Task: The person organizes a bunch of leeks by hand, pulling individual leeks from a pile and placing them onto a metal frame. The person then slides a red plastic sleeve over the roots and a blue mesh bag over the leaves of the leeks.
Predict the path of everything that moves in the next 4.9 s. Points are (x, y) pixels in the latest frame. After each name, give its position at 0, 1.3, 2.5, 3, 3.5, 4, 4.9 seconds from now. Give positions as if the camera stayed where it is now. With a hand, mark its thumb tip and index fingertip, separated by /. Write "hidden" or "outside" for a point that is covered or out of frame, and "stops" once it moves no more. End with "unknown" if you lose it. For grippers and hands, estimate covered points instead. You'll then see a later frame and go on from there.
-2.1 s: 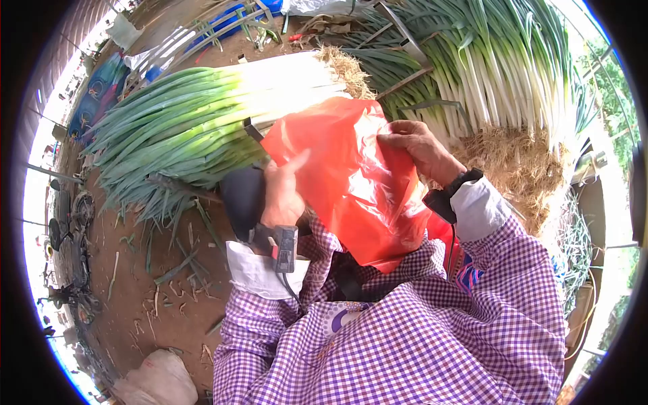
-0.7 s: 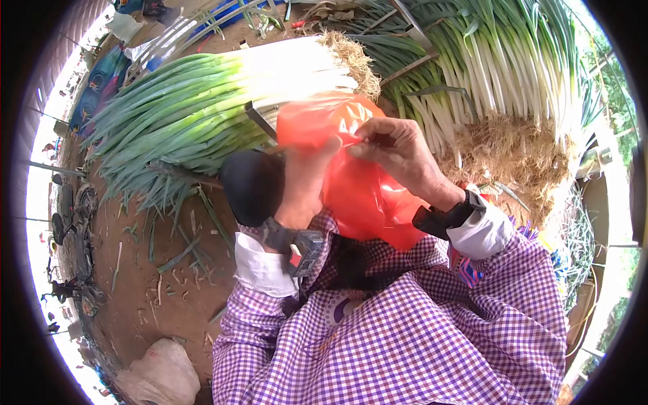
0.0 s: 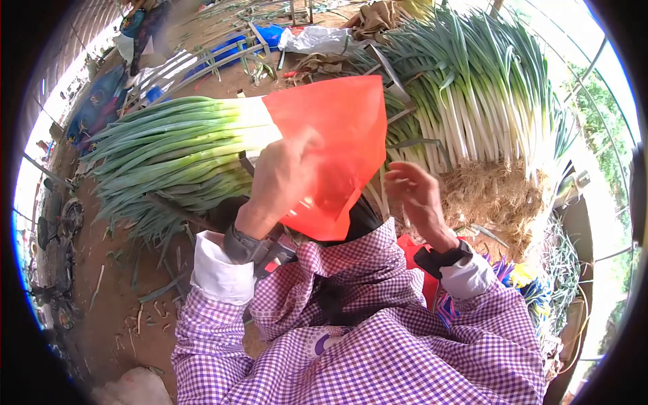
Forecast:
red plastic sleeve: (336, 147) (345, 186) (331, 69) (334, 82) (338, 106) (334, 127) (336, 111)
left hand: (318, 155)/(312, 145) (271, 183)/(271, 173) (251, 48)/(256, 44) (279, 72)/(277, 79) (300, 83)/(301, 87) (309, 100)/(307, 106) (321, 94)/(316, 98)
right hand: (388, 184)/(389, 167) (379, 141)/(378, 139) (399, 73)/(395, 75) (372, 115)/(370, 115) (354, 144)/(354, 141) (335, 173)/(325, 173) (342, 162)/(347, 162)

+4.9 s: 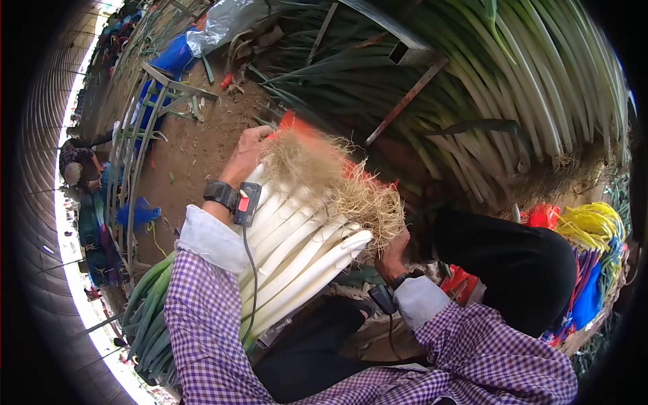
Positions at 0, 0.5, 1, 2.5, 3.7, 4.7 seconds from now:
red plastic sleeve: (324, 145) (313, 136) (316, 138) (317, 181) (327, 192) (327, 192)
left hand: (282, 136)/(279, 141) (279, 130)/(271, 140) (280, 140)/(274, 137) (243, 186)/(237, 185) (326, 265)/(319, 232) (324, 261)/(316, 229)
right hand: (378, 218)/(384, 205) (387, 223)/(385, 209) (393, 244)/(377, 218) (350, 261)/(350, 255) (358, 252)/(354, 251) (348, 241)/(346, 239)

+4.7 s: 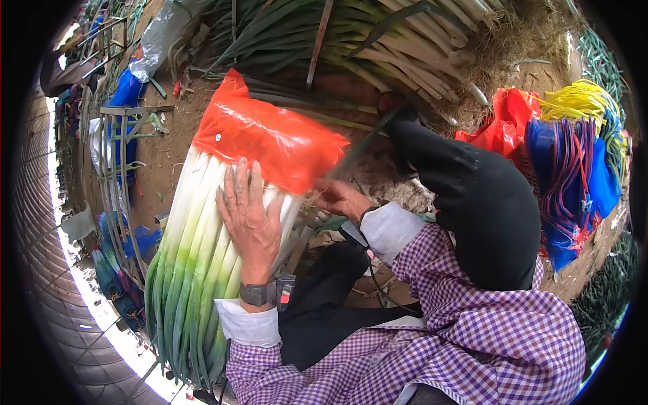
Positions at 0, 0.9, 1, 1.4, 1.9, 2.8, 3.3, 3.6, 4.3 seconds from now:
blue mesh bag with red trim: hidden hidden hidden hidden hidden hidden (586, 183) (602, 179) hidden
left hand: (277, 195)/(253, 163) (274, 194)/(253, 164) (273, 195)/(253, 166) (271, 195)/(249, 167) (269, 194)/(247, 169) (275, 189)/(248, 164) (289, 198)/(260, 171) (293, 196)/(266, 167) (321, 211)/(277, 175)
right hand: (317, 180)/(315, 179) (299, 175)/(297, 177) (298, 180)/(300, 180) (294, 238)/(286, 219) (618, 171)/(621, 155) (607, 160)/(608, 170) (591, 147)/(590, 147) (616, 146)/(614, 148) unknown

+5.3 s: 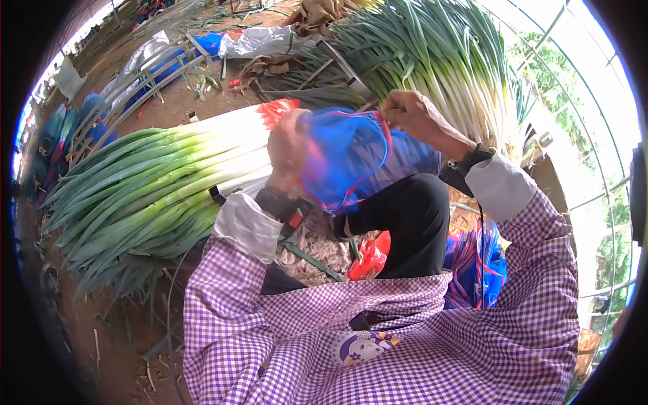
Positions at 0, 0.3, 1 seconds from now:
blue mesh bag with red trim: (359, 157) (362, 174) (435, 124)
left hand: (302, 119)/(304, 112) (332, 135)/(334, 125) (322, 140)/(313, 138)
right hand: (379, 113)/(384, 111) (348, 155)/(341, 111) (512, 78)/(502, 63)

